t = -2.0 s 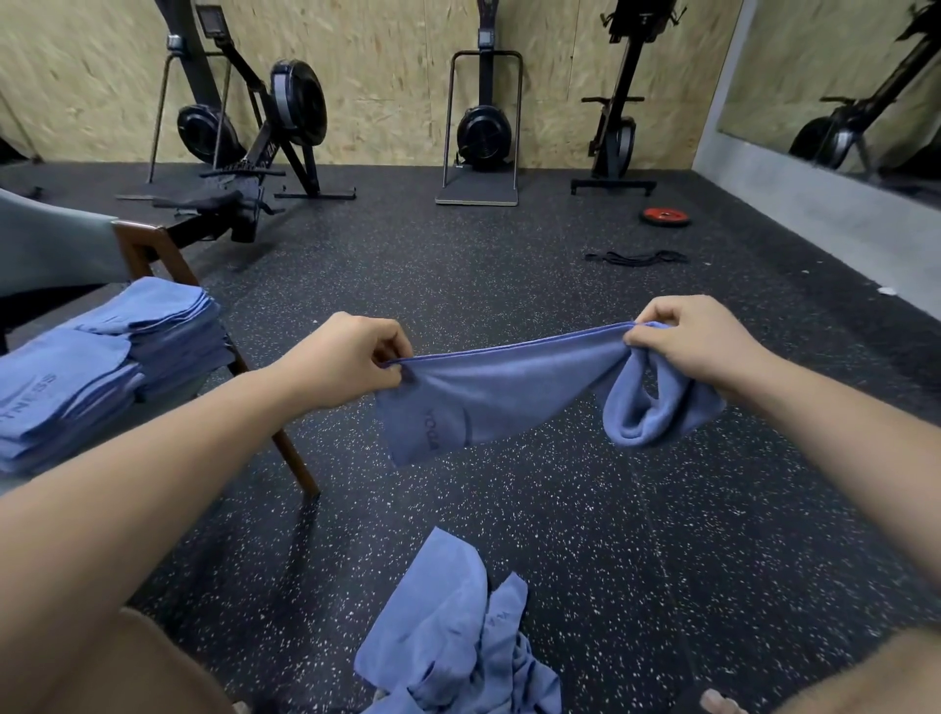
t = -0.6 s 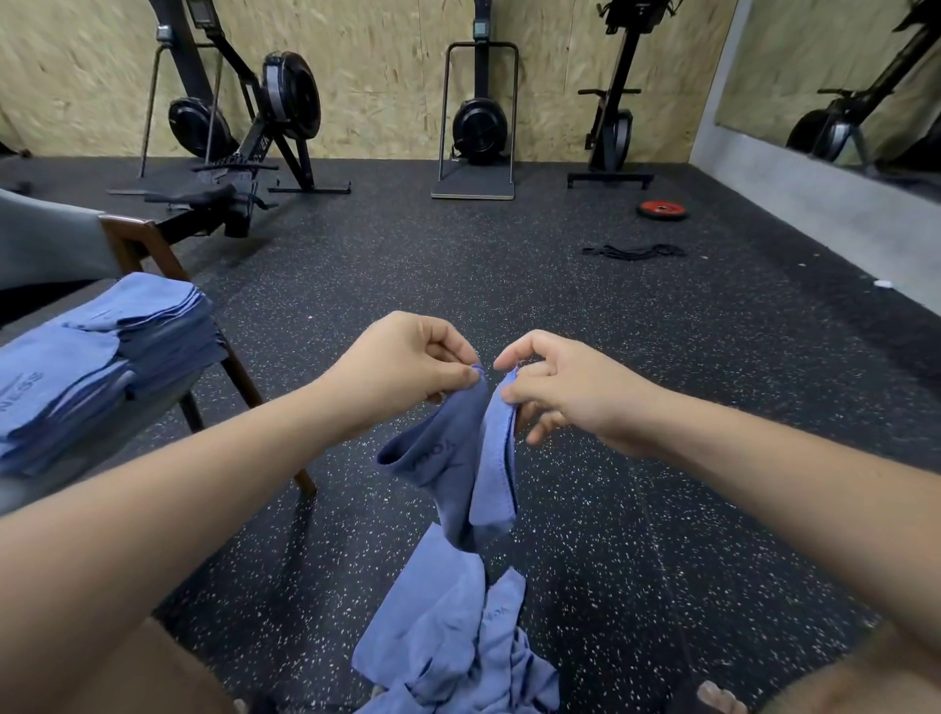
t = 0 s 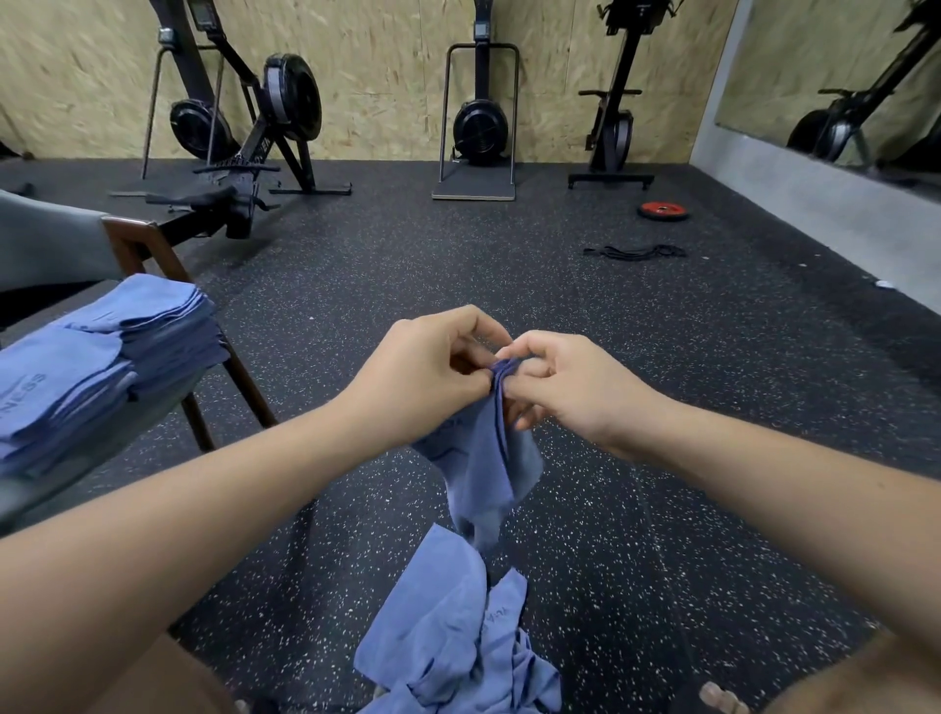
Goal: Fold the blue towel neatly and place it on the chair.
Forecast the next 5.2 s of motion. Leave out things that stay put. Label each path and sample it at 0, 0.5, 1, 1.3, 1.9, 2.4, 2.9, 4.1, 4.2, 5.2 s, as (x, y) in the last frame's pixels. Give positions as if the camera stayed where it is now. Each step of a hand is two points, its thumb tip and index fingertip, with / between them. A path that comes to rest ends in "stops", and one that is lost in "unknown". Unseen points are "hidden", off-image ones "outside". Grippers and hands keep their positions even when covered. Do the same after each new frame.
blue towel: (485, 453) (514, 423) (528, 425) (520, 427) (517, 431) (492, 425) (478, 486) (518, 359) (517, 353) (504, 327)
left hand: (484, 379)/(506, 353) (452, 366)/(462, 360) (492, 384)/(475, 372) (481, 363)/(460, 374) (466, 372)/(446, 377) (463, 362)/(454, 340) (504, 379)/(476, 348) (409, 350)/(392, 362) (403, 338)/(393, 349) (369, 265)/(367, 273)
right hand: (510, 389)/(496, 373) (532, 346)/(543, 352) (527, 341)/(540, 347) (529, 342)/(541, 347) (549, 345)/(560, 348) (559, 362)/(563, 361) (481, 397)/(505, 394) (631, 287)/(631, 296) (635, 289)/(634, 295) (634, 260)/(644, 278)

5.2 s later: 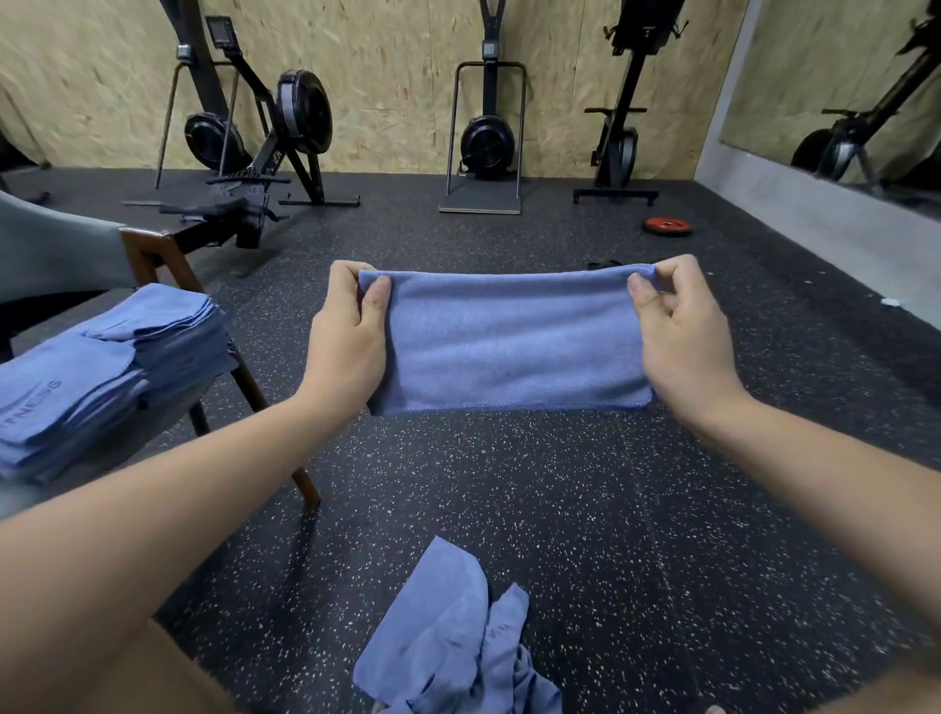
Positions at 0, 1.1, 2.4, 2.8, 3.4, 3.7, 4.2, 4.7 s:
blue towel: (510, 342) (511, 416) (411, 411) (246, 417) (155, 308) (147, 274) (147, 299) (138, 299)
left hand: (379, 279)/(377, 287) (531, 350)/(509, 351) (400, 382)/(402, 331) (233, 374)/(244, 343) (119, 280)/(103, 297) (110, 248)/(122, 272) (115, 303)/(89, 304) (255, 320)/(247, 306)
right hand: (639, 278)/(649, 296) (531, 319)/(528, 351) (413, 362)/(405, 312) (248, 380)/(251, 321) (171, 277)/(185, 279) (143, 250)/(169, 259) (172, 293)/(192, 279) (287, 314)/(290, 308)

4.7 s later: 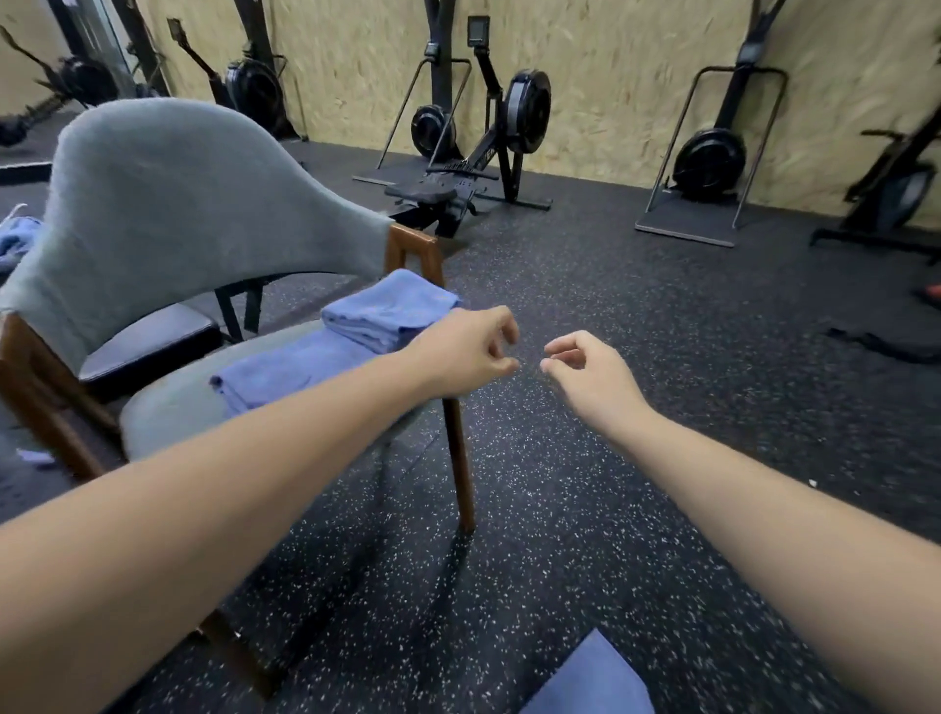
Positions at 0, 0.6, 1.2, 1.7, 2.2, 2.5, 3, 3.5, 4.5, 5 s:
blue towel: (594, 682) (594, 682) outside outside outside hidden hidden outside outside hidden
left hand: (514, 363)/(508, 344) (675, 676)/(663, 647) outside outside (798, 617)/(787, 606) outside/(871, 578) (862, 568)/(863, 583) (704, 512)/(719, 510) (751, 484)/(745, 499) (915, 642)/(910, 646)
right hand: (544, 361)/(546, 353) (705, 674)/(707, 671) outside outside (816, 663)/(793, 629) outside outside outside outside (898, 672)/(898, 659)

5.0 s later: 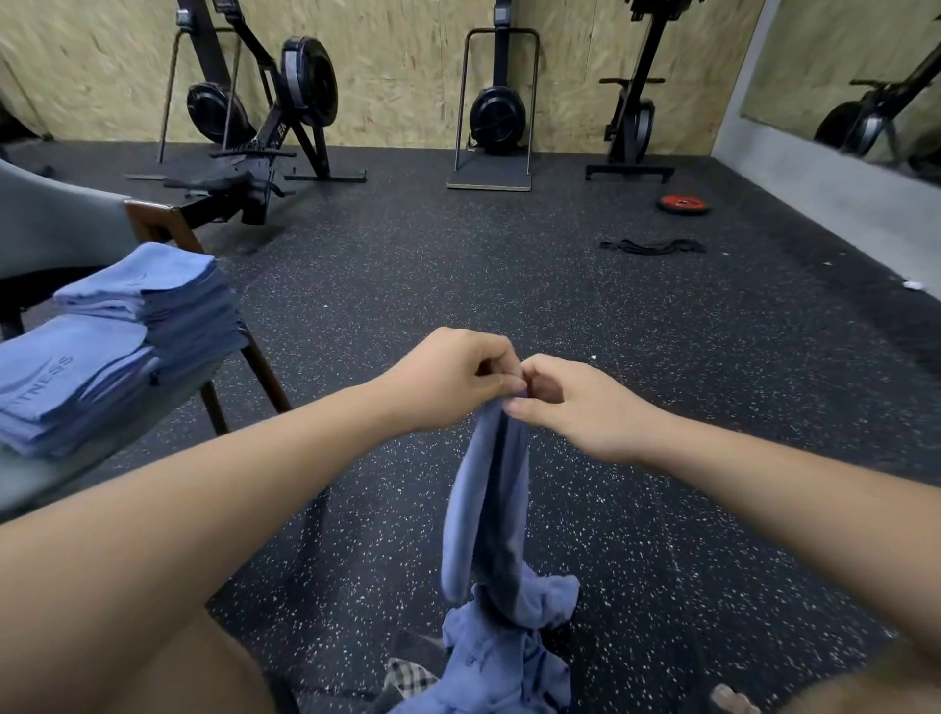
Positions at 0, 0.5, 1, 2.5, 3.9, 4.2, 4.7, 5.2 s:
blue towel: (490, 508) (525, 466) (545, 424) (533, 459) (507, 415) (528, 391) (513, 429) (547, 438)
left hand: (515, 384)/(512, 387) (512, 390)/(496, 391) (418, 373)/(409, 380) (524, 315)/(533, 318) (470, 284)/(489, 283) (453, 255)/(472, 248) (516, 303)/(537, 289) (536, 328)/(512, 314)
right hand: (508, 404)/(514, 399) (544, 345)/(550, 366) (623, 290)/(620, 315) (546, 318)/(567, 332) (580, 336)/(584, 336) (614, 255)/(618, 256) (544, 342)/(546, 287) (553, 303)/(553, 319)

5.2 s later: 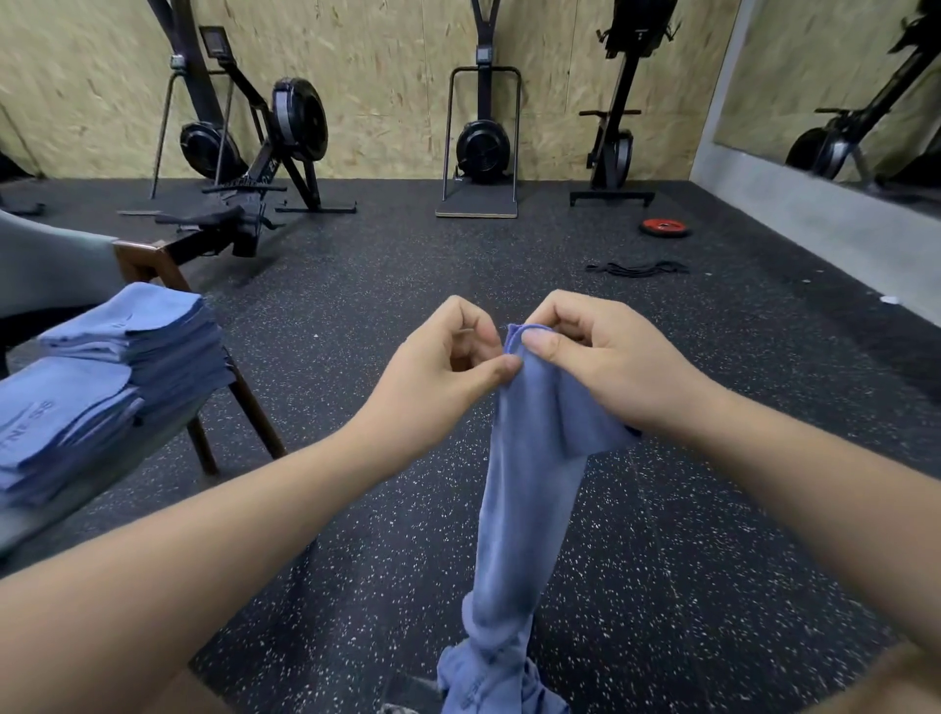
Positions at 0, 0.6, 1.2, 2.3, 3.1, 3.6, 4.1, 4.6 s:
blue towel: (529, 471) (567, 478) (575, 435) (532, 491) (531, 436) (529, 425) (528, 403) (527, 527)
left hand: (515, 362)/(490, 349) (565, 425)/(555, 428) (529, 436)/(514, 448) (529, 411)/(526, 406) (478, 455)/(463, 445) (442, 467)/(428, 459) (423, 399)/(417, 413) (504, 437)/(492, 449)
right hand: (530, 337)/(531, 352) (557, 321)/(558, 338) (663, 261)/(657, 278) (548, 405)/(556, 410) (619, 325)/(621, 334) (637, 324)/(637, 331) (637, 351)/(643, 361) (526, 443)/(523, 416)

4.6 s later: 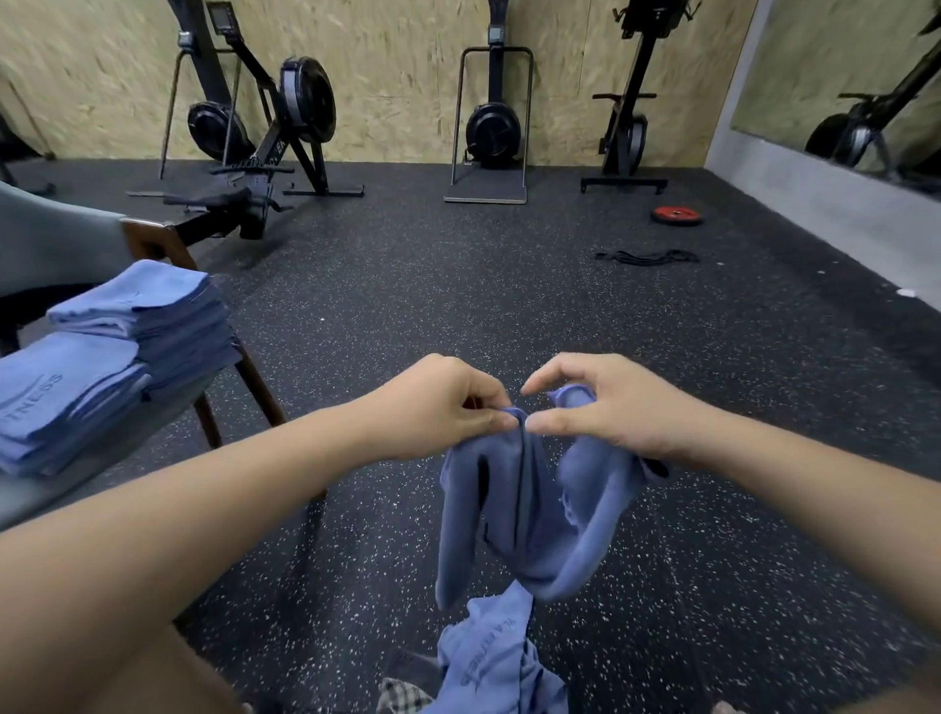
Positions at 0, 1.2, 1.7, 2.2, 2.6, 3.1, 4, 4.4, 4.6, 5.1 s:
blue towel: (529, 508) (535, 413) (537, 399) (533, 464) (493, 479) (505, 487) (533, 455) (542, 452) (544, 468) (543, 466)
left hand: (508, 418)/(496, 430) (428, 386)/(422, 385) (409, 373)/(399, 370) (420, 344)/(425, 331) (432, 386)/(449, 365) (498, 394)/(493, 372) (479, 397)/(497, 360) (487, 383)/(516, 390) (556, 404)/(516, 406) (492, 390)/(472, 397)
right hand: (530, 424)/(528, 398) (596, 372)/(610, 376) (609, 360)/(624, 367) (592, 371)/(600, 370) (561, 403)/(548, 401) (526, 407)/(519, 393) (544, 375)/(552, 384) (558, 354)/(569, 363) (542, 357)/(556, 365) (557, 357)/(567, 361)

